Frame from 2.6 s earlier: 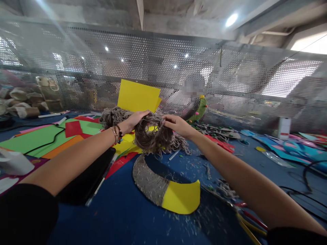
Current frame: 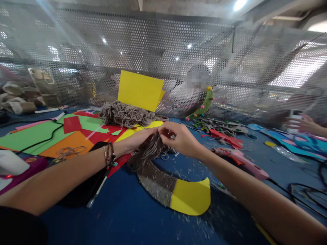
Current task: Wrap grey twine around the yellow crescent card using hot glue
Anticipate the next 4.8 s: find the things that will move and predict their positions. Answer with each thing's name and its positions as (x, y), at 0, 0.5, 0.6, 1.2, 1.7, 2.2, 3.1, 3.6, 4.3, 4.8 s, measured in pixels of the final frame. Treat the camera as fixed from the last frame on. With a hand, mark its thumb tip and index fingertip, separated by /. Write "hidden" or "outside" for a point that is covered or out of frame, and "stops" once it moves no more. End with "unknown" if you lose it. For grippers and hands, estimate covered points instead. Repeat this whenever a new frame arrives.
loose bundle of grey twine: (149, 148) (147, 141) (148, 140) (149, 143) (152, 138) (153, 142) (152, 144) (154, 142) stops
left hand: (162, 133)/(163, 133) (149, 124)/(150, 123) (148, 123)/(149, 123) (159, 129)/(160, 129) (153, 122)/(154, 122) (158, 128)/(159, 127) (160, 128)/(158, 131) (158, 128)/(157, 132) (154, 125)/(158, 127) (161, 131)/(163, 127)
right hand: (164, 136)/(162, 137) (169, 135)/(174, 141) (169, 129)/(173, 137) (161, 133)/(161, 136) (168, 125)/(172, 132) (162, 132)/(159, 127) (159, 132)/(162, 128) (164, 127)/(160, 129) (168, 130)/(165, 126) (169, 129)/(163, 125)

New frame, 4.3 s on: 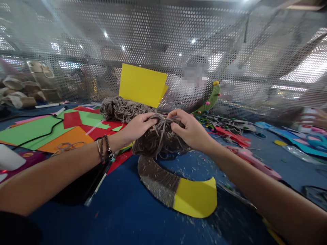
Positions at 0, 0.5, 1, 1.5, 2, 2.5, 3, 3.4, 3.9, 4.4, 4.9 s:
left hand: (157, 120)/(162, 123) (165, 127)/(167, 122) (161, 120)/(164, 126) (160, 120)/(162, 125) (159, 121)/(162, 126) (158, 119)/(161, 125) (155, 117)/(161, 120) (159, 119)/(161, 126) (162, 121)/(158, 129) (160, 119)/(158, 127) (162, 118)/(164, 123)
right hand: (173, 125)/(169, 121) (174, 125)/(168, 120) (181, 119)/(177, 121) (172, 121)/(170, 123) (170, 122)/(168, 124) (174, 120)/(177, 127) (180, 119)/(183, 123) (170, 120)/(171, 120) (168, 122)/(166, 126) (174, 116)/(175, 118) (165, 125)/(168, 121)

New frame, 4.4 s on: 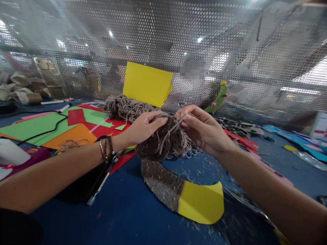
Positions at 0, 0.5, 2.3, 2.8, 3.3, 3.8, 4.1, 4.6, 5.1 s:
loose bundle of grey twine: (162, 140) (164, 141) (162, 138) (160, 134) (160, 132) (165, 137) (161, 141) (164, 138) (166, 138)
left hand: (167, 119)/(164, 127) (169, 118)/(171, 124) unknown
right hand: (183, 116)/(184, 119) (172, 126)/(175, 121) (223, 93)/(227, 110) unknown

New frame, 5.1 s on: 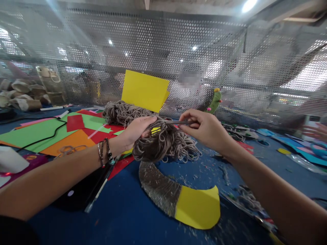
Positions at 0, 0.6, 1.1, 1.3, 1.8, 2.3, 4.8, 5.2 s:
loose bundle of grey twine: (162, 143) (164, 141) (164, 147) (164, 148) (165, 154) (167, 161) (169, 155) (170, 154)
yellow-handled scissors: (267, 231) (267, 231) hidden hidden hidden hidden (211, 179) (212, 179)
left hand: (157, 117)/(159, 122) (158, 119)/(158, 122) (160, 120)/(168, 131) (168, 134)/(171, 132) (171, 141)/(174, 142) (172, 150)/(167, 154) (167, 144)/(171, 141) (169, 145)/(173, 142)
right hand: (179, 125)/(181, 123) (184, 118)/(185, 123) (179, 132)/(168, 129) (178, 132)/(169, 129) (174, 138)/(170, 136) (167, 145)/(164, 141) (206, 181)/(209, 201) (208, 180)/(205, 196)

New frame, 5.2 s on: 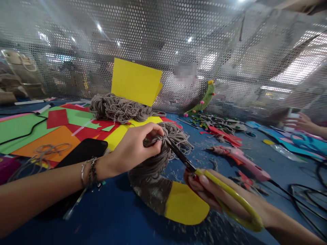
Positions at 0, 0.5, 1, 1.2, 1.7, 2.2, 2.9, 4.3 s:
yellow-handled scissors: (201, 175) (202, 177) (203, 180) (203, 181) (198, 180) (216, 163) (216, 192) (216, 192)
left hand: (159, 140)/(163, 137) (163, 144)/(163, 138) (165, 146)/(169, 147) (164, 149)/(166, 156) (163, 152)/(166, 160) (163, 148)/(171, 145) (162, 144)/(160, 139) (163, 140)/(160, 135)

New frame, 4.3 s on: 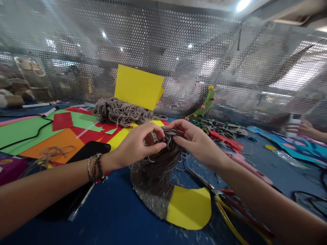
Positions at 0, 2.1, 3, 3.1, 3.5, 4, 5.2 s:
loose bundle of grey twine: (162, 153) (169, 126) stops
left hand: (165, 144)/(162, 139) (134, 92)/(135, 92) (136, 92)/(140, 93) (137, 92)/(141, 93) (143, 95)/(144, 95) (142, 101)/(142, 100) (134, 108)/(135, 108)
right hand: (172, 137)/(168, 129) (170, 102)/(168, 101) (175, 108)/(175, 106) (175, 105)/(175, 104) (150, 114)/(151, 118) (166, 104)/(166, 111) (184, 103)/(182, 103)

